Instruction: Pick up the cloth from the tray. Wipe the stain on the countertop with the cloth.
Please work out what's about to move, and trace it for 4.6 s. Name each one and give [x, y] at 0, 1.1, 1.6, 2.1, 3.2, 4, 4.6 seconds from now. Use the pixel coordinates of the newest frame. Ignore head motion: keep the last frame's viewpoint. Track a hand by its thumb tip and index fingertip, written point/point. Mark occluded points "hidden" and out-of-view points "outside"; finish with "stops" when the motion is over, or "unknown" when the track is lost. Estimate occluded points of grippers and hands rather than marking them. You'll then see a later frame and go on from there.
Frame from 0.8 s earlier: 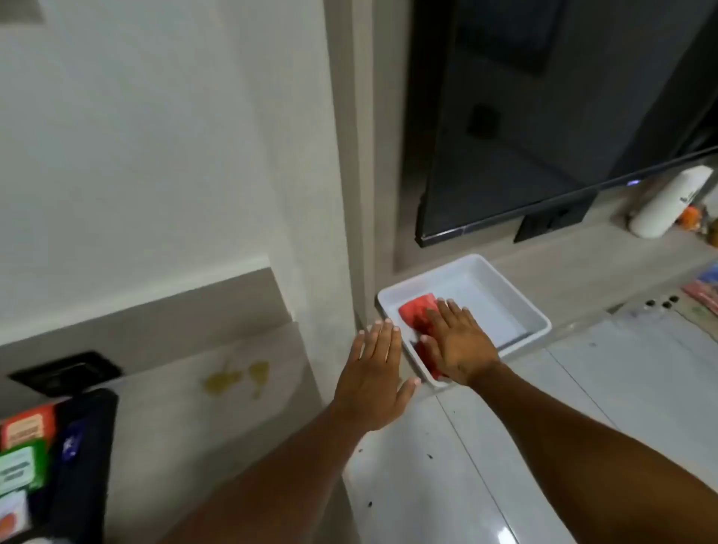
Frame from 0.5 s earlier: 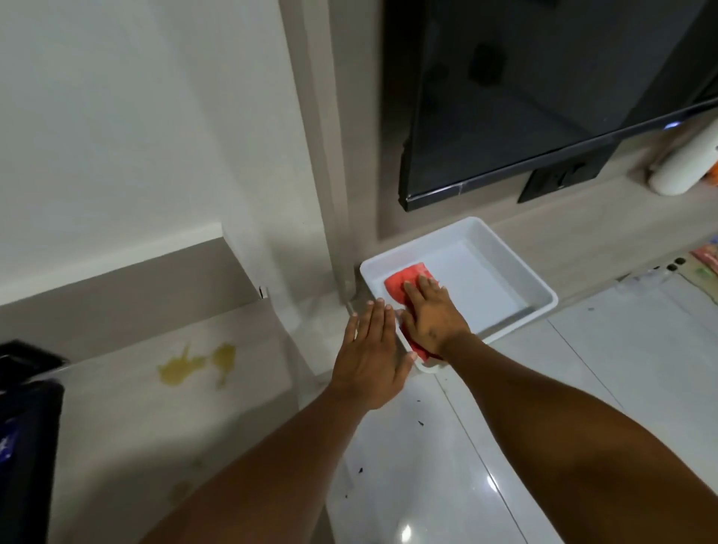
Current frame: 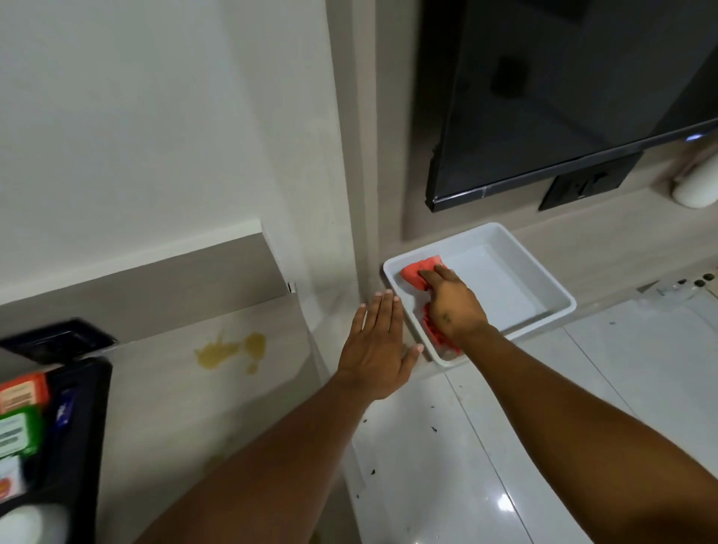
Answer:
red cloth: [431, 301] outside [294, 543] [308, 510] [266, 357] [258, 357] [197, 376]
left hand: [419, 342]/[396, 298] outside outside/[146, 538] stops
right hand: [427, 290]/[420, 273] [254, 526]/[273, 479] [271, 522]/[271, 480] [288, 489]/[294, 454] [251, 347]/[247, 331] [239, 341]/[238, 325] [172, 374]/[166, 358]

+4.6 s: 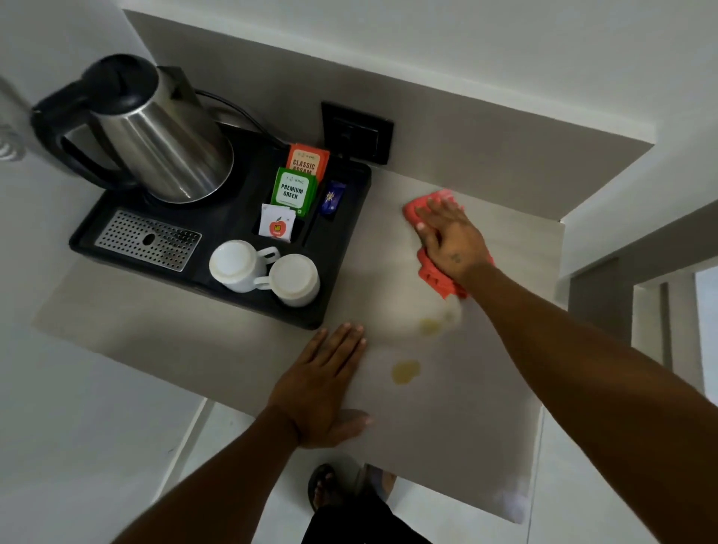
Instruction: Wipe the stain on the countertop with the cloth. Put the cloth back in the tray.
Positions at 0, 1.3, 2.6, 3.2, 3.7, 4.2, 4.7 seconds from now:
red cloth: [440, 242] [411, 235] [460, 336] [408, 424] [444, 426] [443, 420] outside
left hand: [370, 413]/[361, 338] [368, 414]/[361, 337] [367, 411]/[350, 336] [348, 419]/[338, 344] [380, 401]/[373, 327] [374, 407]/[359, 346] [666, 365]/[648, 295]
right hand: [425, 226]/[422, 208] [393, 229]/[388, 212] [439, 313]/[437, 295] [386, 405]/[381, 376] [419, 408]/[420, 378] [425, 402]/[421, 369] outside

